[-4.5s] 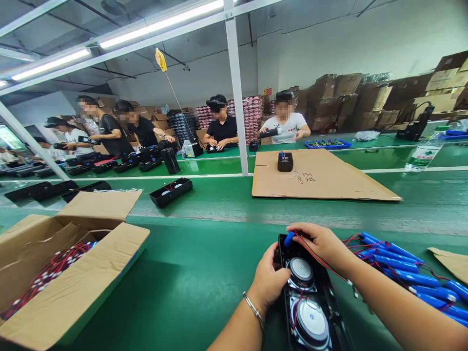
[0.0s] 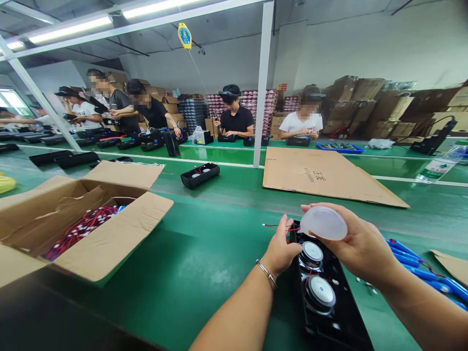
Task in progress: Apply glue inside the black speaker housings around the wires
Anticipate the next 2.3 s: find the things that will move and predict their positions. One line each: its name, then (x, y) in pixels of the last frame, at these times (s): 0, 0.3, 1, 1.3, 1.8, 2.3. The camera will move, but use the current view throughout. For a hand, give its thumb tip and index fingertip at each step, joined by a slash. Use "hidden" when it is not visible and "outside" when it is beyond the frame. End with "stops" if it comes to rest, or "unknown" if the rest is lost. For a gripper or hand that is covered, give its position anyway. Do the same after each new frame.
translucent white glue bottle: (322, 223) (321, 222) (321, 222) (321, 223) (330, 225) (338, 223)
right hand: (316, 230)/(310, 209) (317, 230)/(310, 209) (318, 228)/(309, 207) (317, 229)/(309, 209) (323, 231)/(318, 211) (326, 228)/(324, 208)

